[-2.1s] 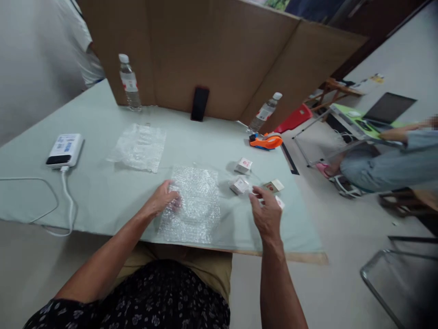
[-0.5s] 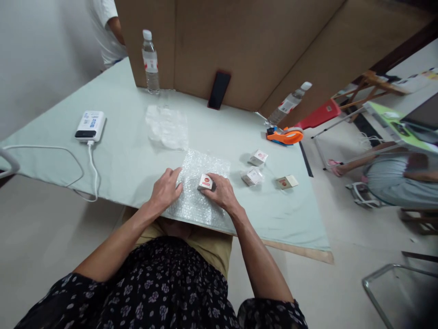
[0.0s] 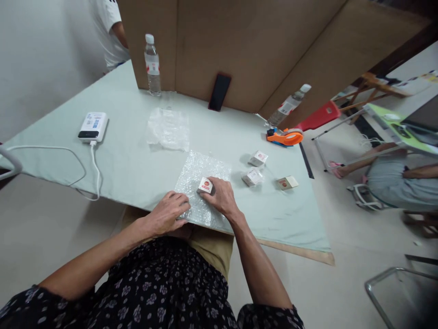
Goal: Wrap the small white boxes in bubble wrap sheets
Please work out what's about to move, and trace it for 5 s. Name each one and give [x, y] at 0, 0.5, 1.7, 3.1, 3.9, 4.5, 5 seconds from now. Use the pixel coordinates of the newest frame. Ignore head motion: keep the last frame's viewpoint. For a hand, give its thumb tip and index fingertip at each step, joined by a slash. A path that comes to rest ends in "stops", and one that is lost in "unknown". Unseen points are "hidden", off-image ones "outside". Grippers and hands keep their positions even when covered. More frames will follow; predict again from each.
clear bubble wrap sheet: [202, 189] [204, 186] [205, 176] [209, 174] [212, 180] stops
left hand: [185, 219]/[188, 211] [189, 208]/[190, 211] [201, 182]/[200, 183] [196, 180]/[193, 178] [204, 188]/[204, 187] stops
right hand: [202, 193]/[205, 179] [203, 192]/[205, 179] [215, 184]/[214, 186] [203, 192]/[201, 189] [222, 196]/[229, 191] [222, 195]/[226, 201] [219, 193]/[223, 199]

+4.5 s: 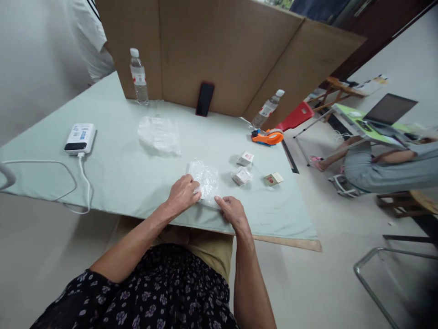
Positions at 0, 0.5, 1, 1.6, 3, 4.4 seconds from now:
clear bubble wrap sheet: [204, 183] [203, 182] [198, 179] [198, 178] [199, 181] [196, 191]
left hand: [197, 191]/[197, 190] [198, 193]/[198, 190] [199, 192]/[199, 189] [198, 194]/[199, 191] [198, 193]/[201, 187] [195, 197]/[194, 177]
right hand: [214, 195]/[218, 202] [211, 193]/[216, 200] [208, 189]/[212, 197] [202, 193]/[194, 194] [196, 172]/[202, 174] [197, 192]/[197, 191]

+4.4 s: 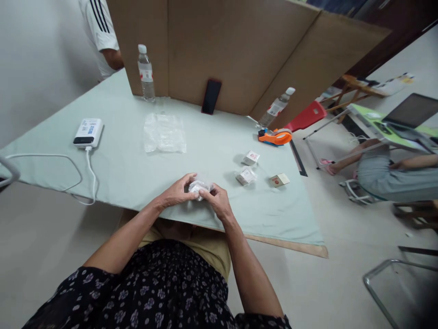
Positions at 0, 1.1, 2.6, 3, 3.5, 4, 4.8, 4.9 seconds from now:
clear bubble wrap sheet: [198, 189] [205, 173] [204, 172] [204, 171] [203, 170] [204, 175] [207, 176] [205, 179]
small white box with red logo: [197, 190] [201, 185] [207, 187] [206, 187] [201, 182] [205, 187] stops
left hand: [197, 195]/[197, 174] [198, 196]/[201, 185] [204, 185]/[206, 187] [204, 185]/[206, 187] [201, 183]/[202, 175] [203, 183]/[204, 181] [203, 182]/[206, 179] [202, 180]/[201, 173]
right hand: [199, 189]/[200, 189] [210, 186]/[212, 183] [213, 182]/[211, 183] [210, 182]/[205, 181] [206, 188]/[203, 184] [210, 169]/[213, 168] [206, 162]/[208, 167] [207, 166]/[206, 169]

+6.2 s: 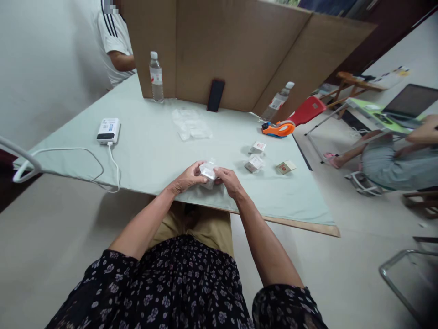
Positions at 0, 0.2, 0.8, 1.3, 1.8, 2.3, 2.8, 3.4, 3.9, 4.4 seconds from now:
clear bubble wrap sheet: [208, 174] [210, 174] [211, 173] [208, 169] [208, 172] [229, 159] [251, 158] stops
clear bubble wrap sheet: [191, 124] [191, 124] [191, 124] [191, 124] [191, 124] [191, 124] [191, 124] [191, 124] [197, 136] [200, 161]
small white box with red logo: [207, 173] [210, 174] [211, 173] [208, 170] [207, 173] [229, 160] [252, 158] stops
small cream box: [285, 167] [285, 167] [285, 167] [285, 167] [285, 167] [285, 167] [285, 167] [285, 167] [285, 167] [275, 149]
small bubble-wrapped white box: [255, 164] [255, 164] [255, 164] [255, 164] [255, 164] [255, 164] [267, 168] stops
left hand: [208, 181]/[208, 162] [208, 183]/[208, 161] [207, 180]/[207, 163] [209, 173]/[207, 165] [211, 173]/[208, 170] [234, 158]/[228, 155] [256, 158]/[249, 158] [236, 149]/[234, 137] [196, 149]/[197, 151] [194, 179]/[198, 181]
right hand: [214, 167]/[213, 175] [213, 159]/[213, 165] [218, 156]/[215, 163] [211, 159]/[211, 163] [212, 166]/[207, 171] [257, 172]/[271, 161] [265, 174]/[270, 161] [274, 181]/[284, 173] [289, 174]/[306, 166] [269, 157]/[277, 149]

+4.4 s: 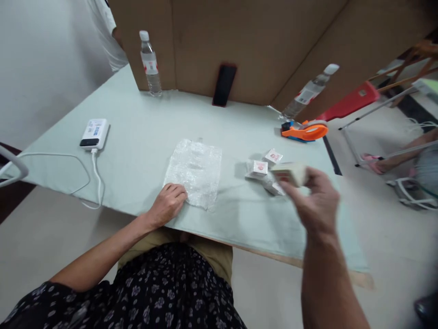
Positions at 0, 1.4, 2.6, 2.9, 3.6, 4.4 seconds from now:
clear bubble wrap sheet: [194, 174] [195, 162] [195, 170] [196, 169] [204, 174] [198, 172]
small cream box: [289, 174] [194, 178] [185, 184] [187, 184] [199, 188] [198, 189]
left hand: [182, 198]/[187, 200] [188, 176]/[189, 177] [173, 177]/[171, 169] [174, 180]/[168, 178] [188, 182]/[192, 183] [193, 186]/[194, 183]
right hand: [280, 183]/[293, 169] [200, 178]/[202, 181] [189, 189]/[188, 184] [189, 189]/[187, 184] [208, 193]/[205, 188] [200, 183]/[205, 172]

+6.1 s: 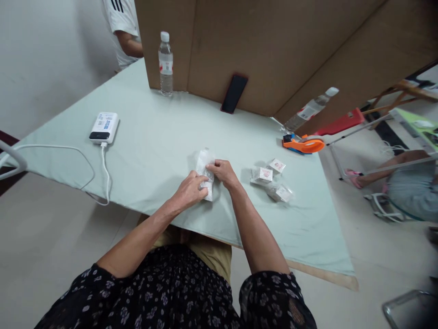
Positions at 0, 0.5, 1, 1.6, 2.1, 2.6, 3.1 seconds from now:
clear bubble wrap sheet: [205, 174] [205, 190] [205, 186] [204, 187] [204, 187] [203, 189] [201, 189]
left hand: [205, 188]/[208, 180] [202, 189]/[203, 179] [201, 192]/[203, 182] [206, 188]/[206, 173] [205, 188]/[203, 171] stops
right hand: [206, 166]/[211, 170] [209, 188]/[204, 188] [202, 189]/[203, 185] [205, 190]/[205, 183] [208, 178]/[206, 179] [205, 182]/[200, 182] [201, 196]/[198, 186]

